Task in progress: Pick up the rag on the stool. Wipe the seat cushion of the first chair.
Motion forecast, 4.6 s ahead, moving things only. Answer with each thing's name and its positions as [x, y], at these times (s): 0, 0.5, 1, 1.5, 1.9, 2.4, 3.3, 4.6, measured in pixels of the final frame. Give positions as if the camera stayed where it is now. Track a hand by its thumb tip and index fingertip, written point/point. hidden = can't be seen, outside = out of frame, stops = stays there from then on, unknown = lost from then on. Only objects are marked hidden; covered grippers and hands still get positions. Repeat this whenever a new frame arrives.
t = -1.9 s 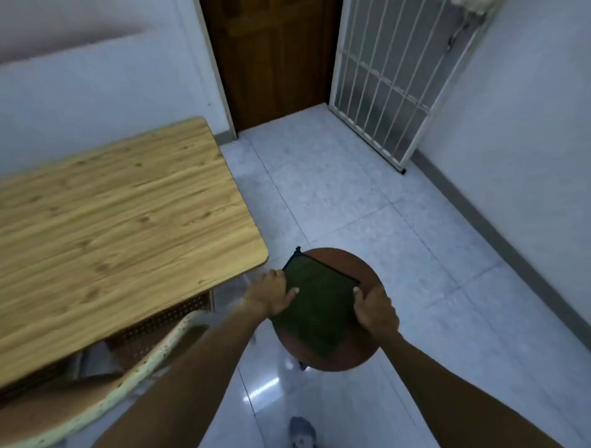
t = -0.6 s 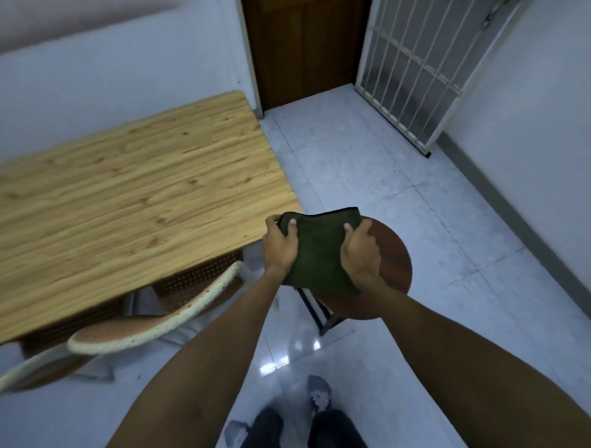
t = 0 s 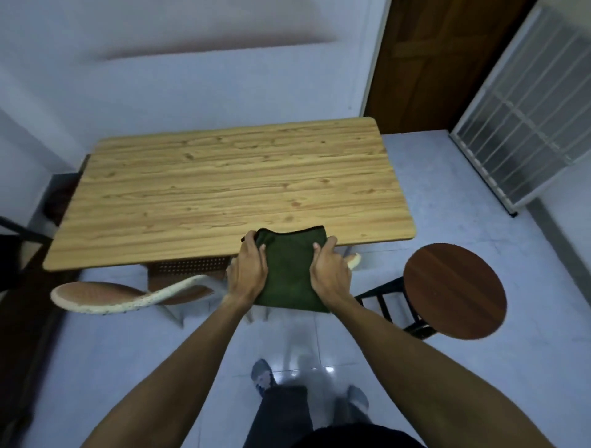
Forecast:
dark green rag: [290, 268] [260, 283] [246, 268] [239, 275] [284, 279] [308, 273] [340, 254] [316, 268]
left hand: [263, 243]/[254, 230] [242, 267]/[242, 262] [216, 276]/[220, 259] [212, 280]/[216, 259] [251, 289]/[251, 264] [251, 282]/[251, 266] [261, 283]/[249, 266] [260, 276]/[246, 263]
right hand: [317, 244]/[325, 248] [265, 301]/[253, 278] [230, 279]/[225, 263] [237, 289]/[234, 261] [275, 296]/[289, 268] [295, 269]/[327, 265] [341, 250]/[341, 256] [301, 267]/[310, 270]

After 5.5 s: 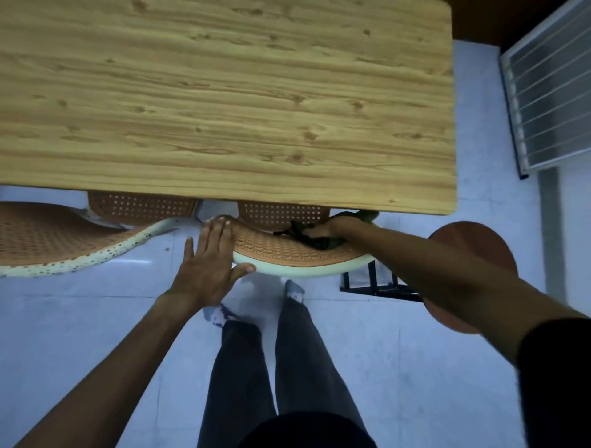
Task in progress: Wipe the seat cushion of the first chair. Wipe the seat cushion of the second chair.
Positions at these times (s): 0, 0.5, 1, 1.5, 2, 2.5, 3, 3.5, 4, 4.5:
dark green rag: [323, 236] [284, 254] [294, 257] [303, 256] [200, 266] outside outside outside outside outside
left hand: [256, 261]/[228, 224] [252, 260]/[227, 220] [290, 233]/[264, 231] [278, 227]/[270, 227] [144, 239]/[142, 236] outside outside outside outside outside
right hand: [303, 234]/[313, 228] [255, 251]/[258, 231] [292, 289]/[291, 260] [331, 258]/[341, 249] [252, 237]/[259, 226] [22, 280]/[21, 266] outside outside outside outside

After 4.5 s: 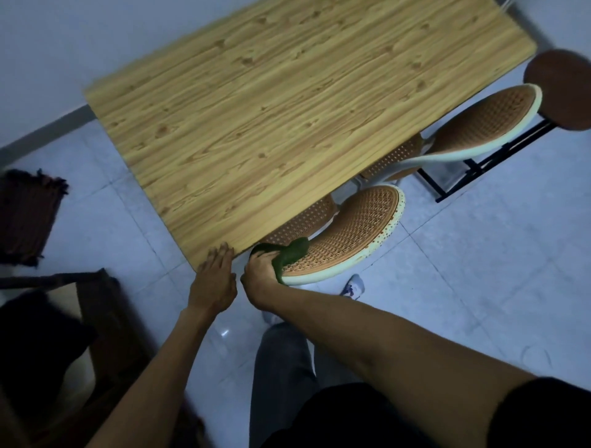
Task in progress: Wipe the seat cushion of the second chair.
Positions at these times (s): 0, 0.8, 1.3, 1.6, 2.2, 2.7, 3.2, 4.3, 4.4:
dark green rag: [284, 256] [278, 271] [295, 272] [361, 238] [374, 203] [376, 197] [376, 203] hidden hidden
left hand: [232, 274]/[229, 249] [244, 288]/[230, 250] [263, 278]/[242, 250] [330, 269]/[301, 246] [332, 255]/[294, 245] [329, 254]/[300, 246] [328, 253]/[305, 259] [322, 245]/[287, 236] unknown
right hand: [256, 280]/[258, 262] [269, 296]/[254, 263] [295, 286]/[294, 254] [356, 237]/[368, 215] [375, 194]/[374, 186] [381, 188]/[373, 182] [379, 194]/[373, 187] unknown

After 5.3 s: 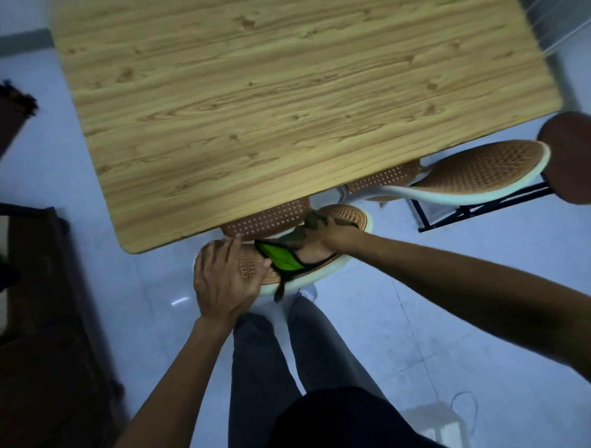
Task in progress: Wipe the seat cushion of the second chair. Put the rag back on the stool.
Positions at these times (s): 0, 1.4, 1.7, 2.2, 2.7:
dark green rag: [291, 249] [516, 240] outside outside [587, 160]
left hand: [262, 258]/[235, 241] [502, 195]/[490, 188] outside outside [580, 154]/[584, 137]
right hand: [308, 243]/[308, 229] [552, 245]/[573, 238] outside outside outside

